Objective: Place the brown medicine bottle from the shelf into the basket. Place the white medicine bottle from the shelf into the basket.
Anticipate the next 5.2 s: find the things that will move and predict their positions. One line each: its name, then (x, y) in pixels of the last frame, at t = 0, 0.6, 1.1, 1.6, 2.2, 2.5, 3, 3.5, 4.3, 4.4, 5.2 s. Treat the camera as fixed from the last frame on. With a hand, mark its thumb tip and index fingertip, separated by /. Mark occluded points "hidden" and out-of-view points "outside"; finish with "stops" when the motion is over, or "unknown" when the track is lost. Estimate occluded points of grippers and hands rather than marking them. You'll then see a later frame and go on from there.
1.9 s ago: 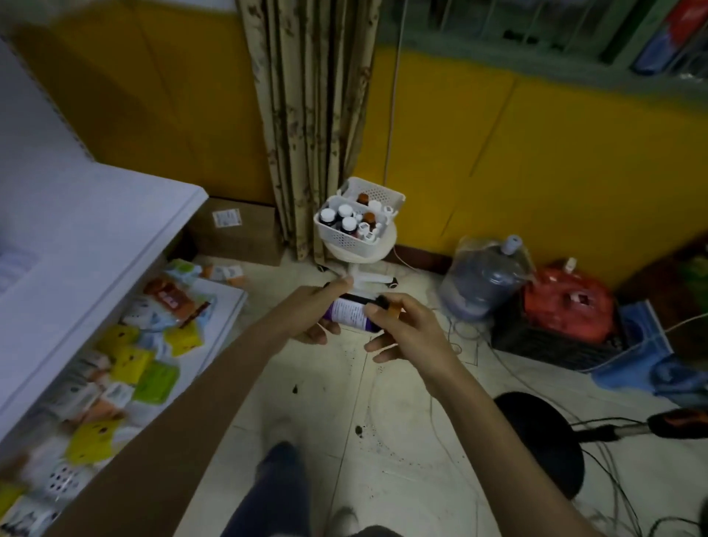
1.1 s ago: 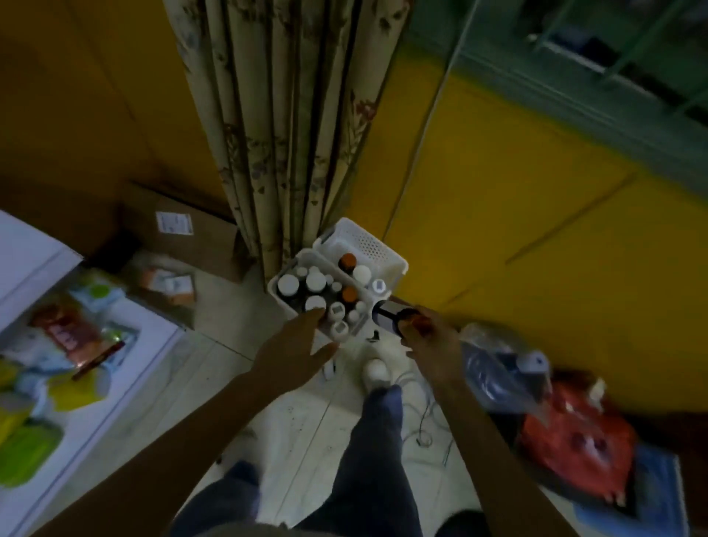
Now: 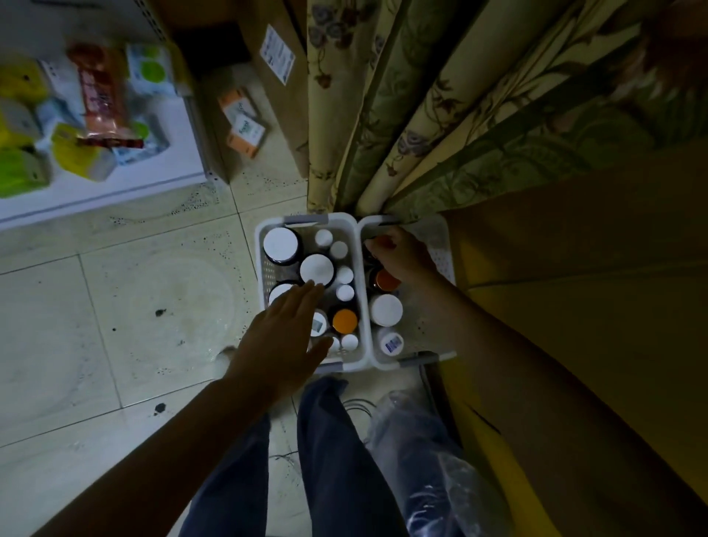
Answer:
brown medicine bottle with orange cap: (379, 248) (251, 320) hidden hidden hidden hidden hidden hidden hidden hidden hidden
left hand: (335, 333)/(320, 275) (65, 423)/outside unknown
right hand: (366, 238)/(373, 230) (49, 433)/(8, 342) unknown

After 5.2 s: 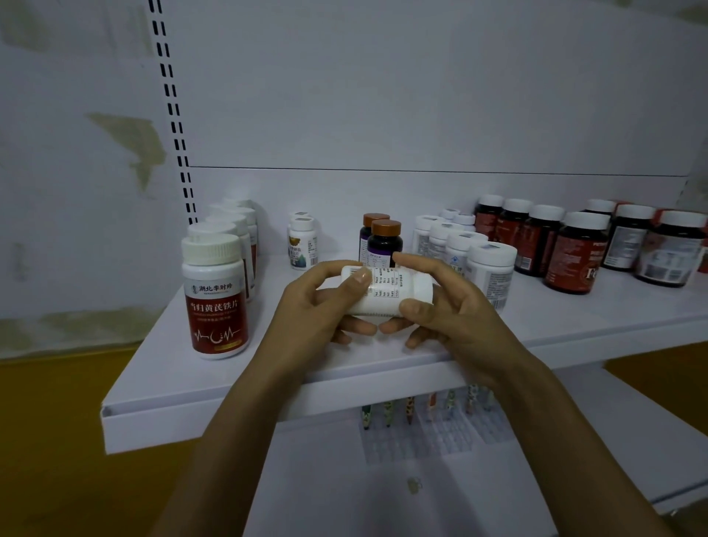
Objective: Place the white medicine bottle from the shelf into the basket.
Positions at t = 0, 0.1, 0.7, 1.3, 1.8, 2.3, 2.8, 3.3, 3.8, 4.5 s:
small white medicine bottle: (386, 291) (380, 288) (386, 285) (389, 290) (387, 290) (383, 273) (300, 248) stops
small white medicine bottle: (302, 244) (302, 244) (302, 244) (302, 244) (302, 244) (302, 244) (302, 244) (300, 241) (305, 203) (340, 268)
left hand: (365, 270)/(373, 262) (360, 275)/(364, 258) (365, 280)/(365, 239) (360, 290)/(363, 250) (357, 291)/(356, 253) (362, 297)/(336, 236) (355, 310)/(334, 334) (354, 302)/(328, 284) (363, 308)/(321, 252) (340, 298)/(326, 257)
right hand: (401, 304)/(393, 256) (400, 293)/(392, 253) (406, 309)/(400, 260) (400, 307)/(395, 263) (405, 302)/(400, 263) (391, 273)/(399, 240) (295, 235)/(306, 217) (283, 215)/(312, 212) (300, 181)/(309, 168) (369, 252)/(367, 231)

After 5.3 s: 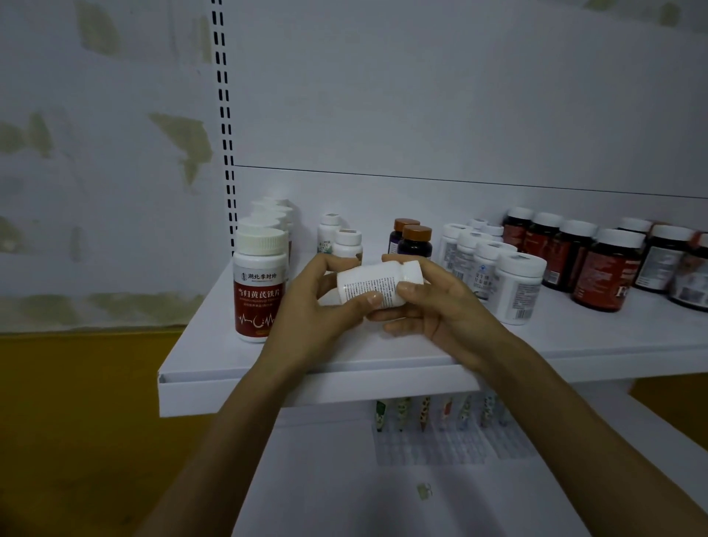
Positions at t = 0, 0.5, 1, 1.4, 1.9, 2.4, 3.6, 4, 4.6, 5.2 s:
small white medicine bottle: (379, 285) (382, 287) (387, 288) (386, 295) (380, 284) (361, 261) (354, 253) stops
small white medicine bottle: (329, 234) (329, 234) (329, 234) (329, 234) (329, 234) (329, 234) (334, 224) (408, 226) (465, 283) (465, 281)
left hand: (375, 295)/(361, 268) (373, 296)/(356, 267) (383, 299)/(371, 256) (379, 313)/(374, 281) (381, 306)/(368, 268) (372, 298)/(340, 251) (367, 287)/(355, 261) (402, 277)/(348, 209) (412, 276)/(407, 301) (419, 308)/(411, 266)
right hand: (390, 286)/(379, 259) (398, 294)/(382, 261) (388, 304)/(387, 269) (400, 303)/(396, 273) (400, 286)/(401, 254) (354, 224)/(355, 216) (323, 211)/(334, 205) (400, 210)/(416, 226) (457, 258)/(431, 278) (425, 302)/(439, 267)

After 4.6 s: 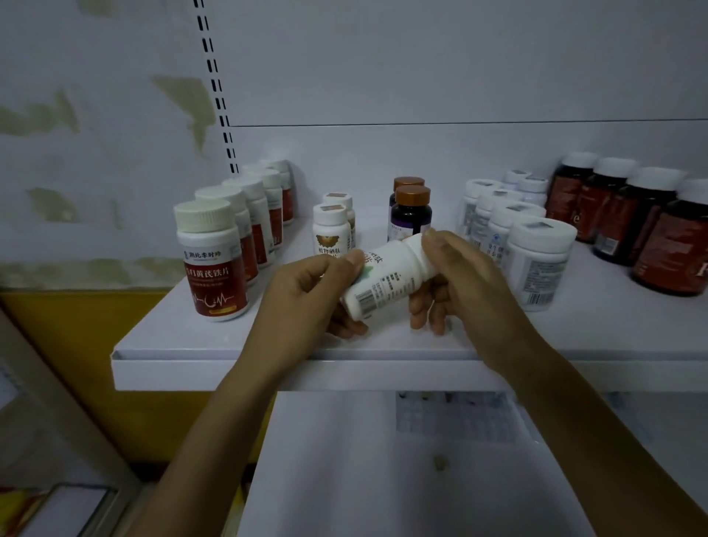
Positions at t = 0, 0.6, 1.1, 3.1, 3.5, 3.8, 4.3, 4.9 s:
small white medicine bottle: (389, 277) (399, 272) (406, 279) hidden hidden outside outside outside
left hand: (357, 258)/(371, 283) (373, 295)/(372, 243) (382, 305)/(371, 261) unknown
right hand: (425, 233)/(401, 256) (390, 285)/(411, 243) (396, 291)/(420, 248) unknown

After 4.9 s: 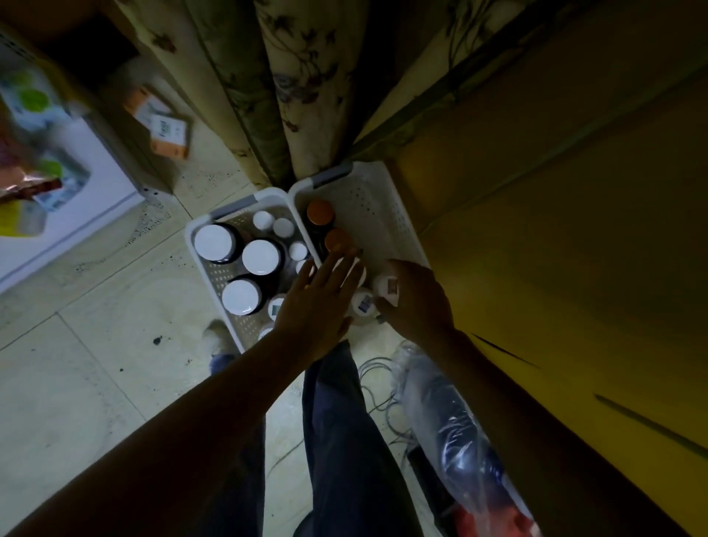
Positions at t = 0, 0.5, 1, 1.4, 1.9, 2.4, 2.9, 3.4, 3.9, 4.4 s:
small white medicine bottle: (386, 289) (249, 505) hidden hidden hidden hidden hidden hidden hidden hidden
left hand: (354, 312)/(359, 253) outside unknown
right hand: (372, 298)/(388, 260) outside unknown

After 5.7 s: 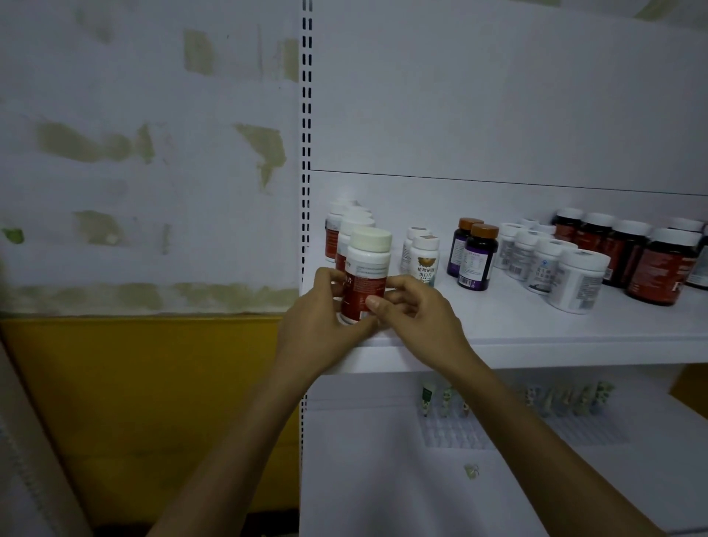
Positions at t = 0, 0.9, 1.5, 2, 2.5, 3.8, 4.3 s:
white bottle with red label: (350, 241) (350, 241) (327, 201) (286, 140) (315, 180) (311, 193) (308, 196)
left hand: (383, 310)/(346, 275) (314, 236)/(319, 246) (305, 191)/(312, 181) (252, 163)/(251, 119) (253, 230)/(255, 151) (277, 185)/(294, 187) (272, 197)/(287, 185)
right hand: (366, 296)/(373, 280) (340, 198)/(381, 207) (318, 152)/(340, 150) (236, 108)/(298, 95) (282, 155)/(309, 139) (263, 136)/(286, 143) (272, 151)/(300, 160)

